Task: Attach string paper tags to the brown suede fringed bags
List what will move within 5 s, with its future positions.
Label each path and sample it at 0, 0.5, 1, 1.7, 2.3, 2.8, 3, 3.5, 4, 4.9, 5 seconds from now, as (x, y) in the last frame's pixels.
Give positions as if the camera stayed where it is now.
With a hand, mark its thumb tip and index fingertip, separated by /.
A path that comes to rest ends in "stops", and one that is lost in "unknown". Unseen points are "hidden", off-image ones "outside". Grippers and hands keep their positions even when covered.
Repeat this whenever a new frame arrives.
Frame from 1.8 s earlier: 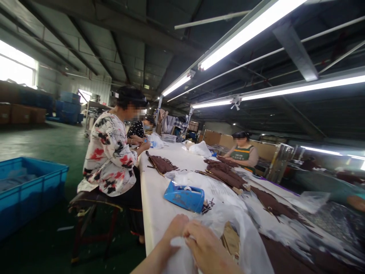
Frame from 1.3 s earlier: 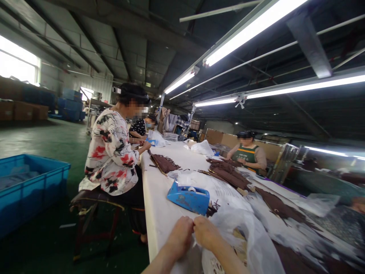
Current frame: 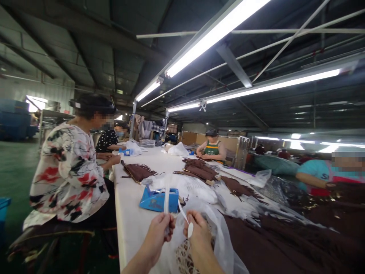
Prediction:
white paper wrapping strip: (187, 222) (185, 223) (188, 232) hidden hidden hidden hidden (204, 254) (198, 245) (203, 236) (203, 237)
narrow translucent white strip: (167, 199) (169, 207) (178, 209) hidden hidden hidden hidden hidden hidden hidden hidden
left hand: (172, 214)/(172, 223) (176, 226)/(176, 234) (183, 229)/(184, 236) (183, 243)/(195, 238) (181, 255)/(187, 258) unknown
right hand: (185, 210)/(184, 216) (194, 218)/(189, 219) (192, 226)/(188, 228) (196, 247)/(195, 253) (196, 246)/(185, 236) (205, 240)/(204, 254) (201, 243)/(203, 259) (213, 246)/(203, 238) (206, 245)/(200, 241) (212, 236)/(207, 247) (211, 237)/(207, 247)

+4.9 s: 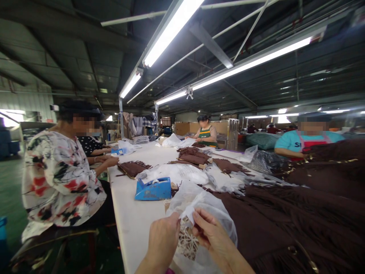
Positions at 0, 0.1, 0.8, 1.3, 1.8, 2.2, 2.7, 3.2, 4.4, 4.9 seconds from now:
white paper wrapping strip: (188, 213) (188, 213) (183, 218) (187, 228) (190, 234) (194, 226) (192, 220) (190, 226) (162, 207) (162, 207)
left hand: (177, 220)/(178, 224) (177, 220)/(178, 224) (178, 223)/(180, 226) (177, 228)/(186, 215) (183, 231)/(180, 246) (189, 240)/(182, 257) (187, 229)/(189, 213) unknown
right hand: (192, 211)/(191, 220) (191, 211)/(191, 221) (187, 217)/(186, 220) (193, 218)/(190, 228) (190, 219)/(190, 230) (204, 205)/(205, 215) (197, 210)/(196, 219) (193, 216)/(194, 229) outside unknown

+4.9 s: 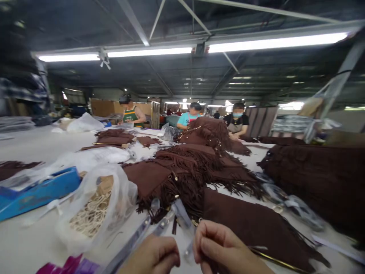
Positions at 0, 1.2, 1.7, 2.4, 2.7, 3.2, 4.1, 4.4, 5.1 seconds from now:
coiled strap in plastic wrap: (302, 212) (299, 203) (293, 218) (266, 273) outside outside outside stops
brown suede fringed bag: (254, 226) hidden (249, 215) (249, 215) (249, 215) (249, 215) (254, 220) (257, 221) (249, 211)
right hand: (200, 246)/(198, 249) (294, 211)/(298, 219) (334, 222)/(327, 238) (288, 257)/outside (286, 263)/outside (294, 257)/outside outside unknown

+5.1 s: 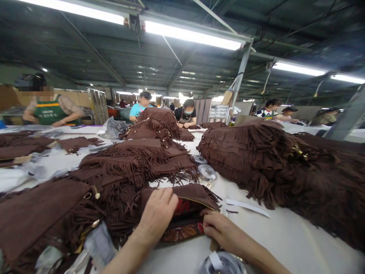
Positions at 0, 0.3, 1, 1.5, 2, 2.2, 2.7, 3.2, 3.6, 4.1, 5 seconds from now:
brown suede fringed bag: (180, 207) (177, 205) (177, 203) (175, 203) (176, 201) (177, 202) (177, 201) (173, 199) (175, 197) (176, 196) (178, 196)
left hand: (172, 207)/(176, 209) (189, 217)/(192, 215) (189, 204)/(197, 203) (188, 206)/(195, 203) unknown
right hand: (207, 226)/(207, 236) (208, 228)/(206, 235) (207, 221)/(206, 230) (206, 210)/(201, 214) (207, 208)/(198, 206) (207, 206)/(196, 201) (204, 205)/(195, 200) (209, 197)/(212, 206) (204, 197)/(206, 207) (219, 187)/(211, 192) (214, 197)/(204, 190)

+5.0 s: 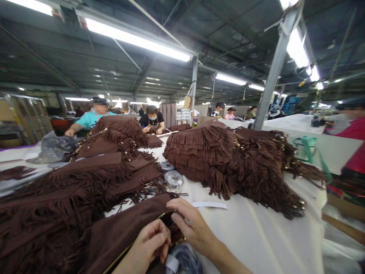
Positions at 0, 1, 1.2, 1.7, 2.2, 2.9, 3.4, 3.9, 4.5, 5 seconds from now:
coiled strap in plastic wrap: (184, 261) (184, 261) (184, 261) (184, 261) (184, 261) outside outside hidden hidden hidden
brown suede fringed bag: (131, 232) (125, 235) (125, 234) (126, 235) (126, 235) (131, 244) (137, 254) (129, 267) outside (133, 272)
left hand: (169, 232)/(167, 240) (165, 226)/(164, 231) (168, 227)/(165, 229) (165, 228)/(164, 234) (164, 229)/(165, 237) outside/(159, 237) (118, 249)/(123, 259) outside outside outside
right hand: (175, 216)/(164, 211) (172, 210)/(172, 216) (170, 216)/(170, 220) (166, 225)/(167, 232) (170, 227)/(170, 239) outside outside outside outside outside

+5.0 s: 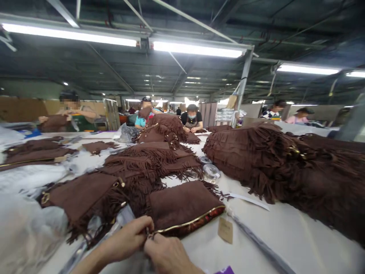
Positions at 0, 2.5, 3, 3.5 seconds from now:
brown suede fringed bag: (82, 195) (84, 192) (151, 200) (187, 207)
left hand: (144, 241)/(150, 240) (117, 188)/(117, 182) (195, 181)/(194, 177) (147, 193)/(145, 197)

